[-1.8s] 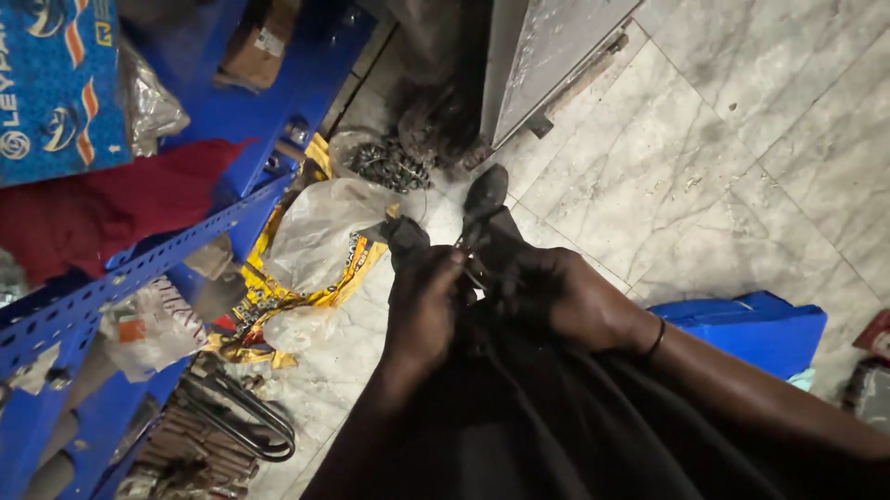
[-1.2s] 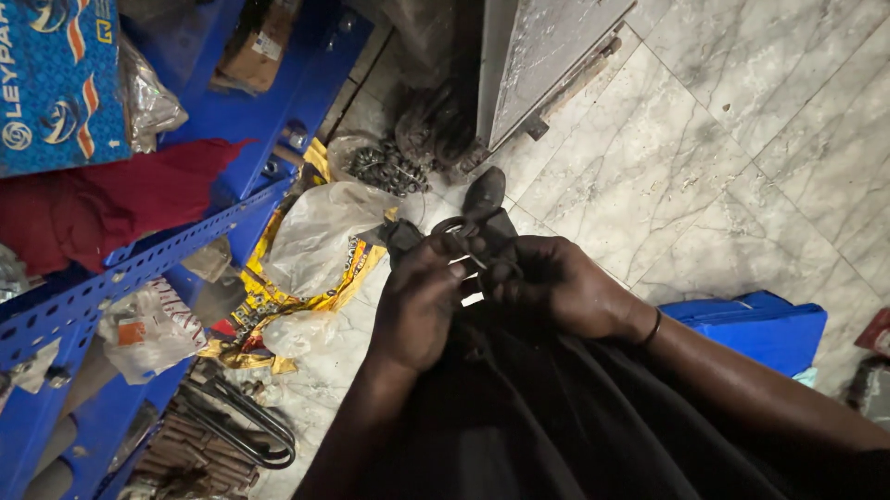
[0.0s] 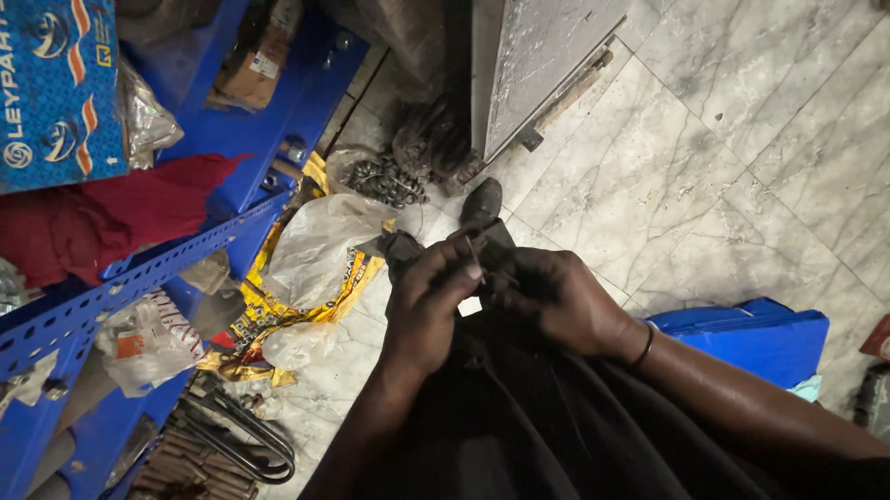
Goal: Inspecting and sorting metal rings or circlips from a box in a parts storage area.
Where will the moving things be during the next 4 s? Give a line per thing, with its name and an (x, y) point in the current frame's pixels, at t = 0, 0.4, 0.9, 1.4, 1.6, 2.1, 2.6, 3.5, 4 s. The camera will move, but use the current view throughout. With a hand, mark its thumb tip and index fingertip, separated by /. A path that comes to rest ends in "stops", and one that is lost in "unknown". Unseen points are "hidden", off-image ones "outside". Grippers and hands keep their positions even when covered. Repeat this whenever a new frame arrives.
bunch of dark metal circlips: (477, 258) (478, 258) (478, 264) (481, 264) (484, 268) (467, 277) (477, 271) (506, 286) (488, 298)
left hand: (473, 271)/(481, 248) (477, 272)/(485, 263) (483, 271)/(488, 269) (480, 281)/(484, 276) (481, 289)/(483, 277) (457, 304)/(468, 297) (484, 307)/(479, 295) (507, 315)/(504, 304) (471, 327)/(477, 313)
right hand: (502, 301)/(494, 291) (501, 304)/(496, 293) (499, 307)/(489, 286) (494, 308)/(497, 297) (497, 310)/(491, 296) (510, 294)/(503, 291) (502, 314)/(494, 289) (523, 307)/(520, 307) (500, 314)/(497, 322)

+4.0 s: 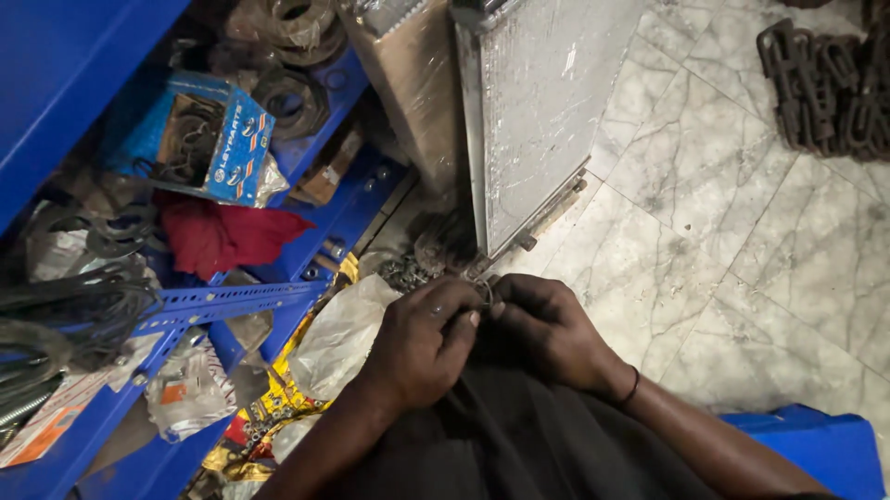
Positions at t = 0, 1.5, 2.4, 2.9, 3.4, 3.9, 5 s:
bunch of dark metal circlips: (484, 293) (479, 309) (485, 301) (480, 298) (482, 296) (474, 307) (465, 325)
left hand: (469, 314)/(474, 302) (473, 330)/(465, 320) (475, 322)/(469, 309) (472, 316)/(468, 302) (474, 311)/(472, 303) (468, 320)/(458, 320) (459, 339)/(448, 348)
right hand: (495, 309)/(493, 320) (482, 323)/(483, 330) (493, 321)/(483, 314) (494, 321)/(493, 319) (492, 316)/(489, 312) (489, 327)/(491, 317) (476, 354)/(487, 336)

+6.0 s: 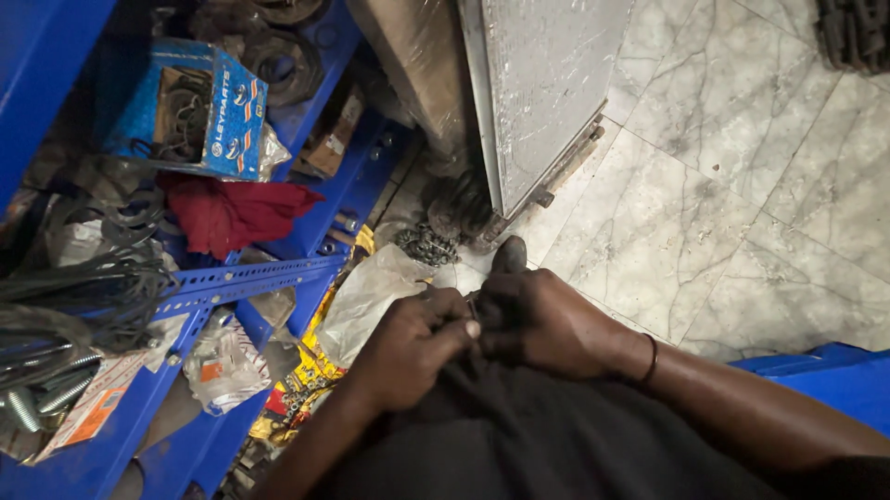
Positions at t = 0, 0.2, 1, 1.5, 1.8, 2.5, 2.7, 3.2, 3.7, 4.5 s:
bunch of dark metal circlips: (474, 308) (473, 305) (477, 301) (477, 298) (475, 298) (474, 294) (491, 297) (502, 311) (497, 322) (493, 324)
left hand: (469, 327)/(463, 340) (469, 329)/(462, 339) (474, 320)/(458, 329) (472, 312)/(465, 330) (469, 311)/(468, 327) (468, 296)/(469, 292) (471, 306)/(471, 283) (477, 311)/(480, 308) (485, 321)/(481, 314) (482, 325)/(481, 331)
right hand: (481, 348)/(495, 323) (480, 342)/(496, 321) (480, 338)/(490, 318) (481, 338)/(490, 317) (475, 340)/(485, 322) (485, 322)/(479, 308) (496, 330)/(477, 310) (509, 337)/(506, 322) (498, 345)/(506, 332) (500, 352)/(507, 337)

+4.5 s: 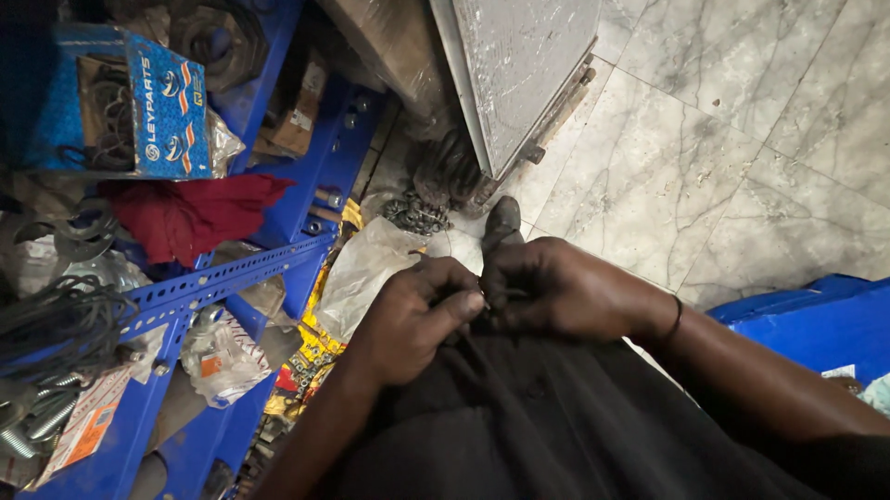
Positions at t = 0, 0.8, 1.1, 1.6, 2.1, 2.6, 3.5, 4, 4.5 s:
bunch of dark metal circlips: (488, 300) (484, 307) (478, 294) (470, 289) (469, 288) (469, 294) (531, 256) hidden hidden
left hand: (476, 302)/(476, 307) (476, 310)/(470, 322) (468, 302)/(469, 311) (465, 297)/(464, 309) (463, 299)/(466, 297) (464, 309)/(460, 305) (387, 286)/(381, 271) (148, 175)/(132, 161) (269, 210)/(270, 206)
right hand: (496, 330)/(502, 314) (498, 340)/(501, 323) (494, 322)/(486, 311) (491, 315)/(488, 306) (497, 293)/(491, 296) (494, 317)/(493, 310) (536, 246)/(533, 254) unknown

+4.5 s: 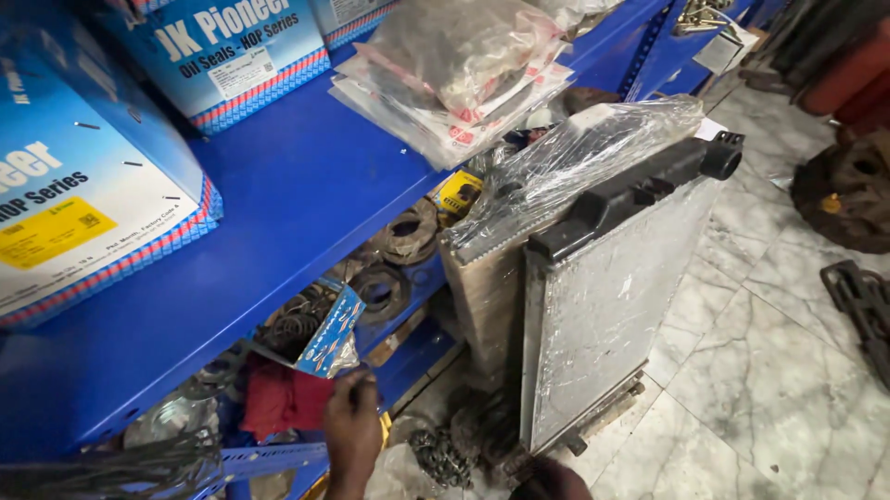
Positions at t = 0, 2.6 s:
blue Leyparts cardboard box: (309, 328) (269, 146)
left hand: (371, 383)/(370, 378) (281, 187)/(195, 144)

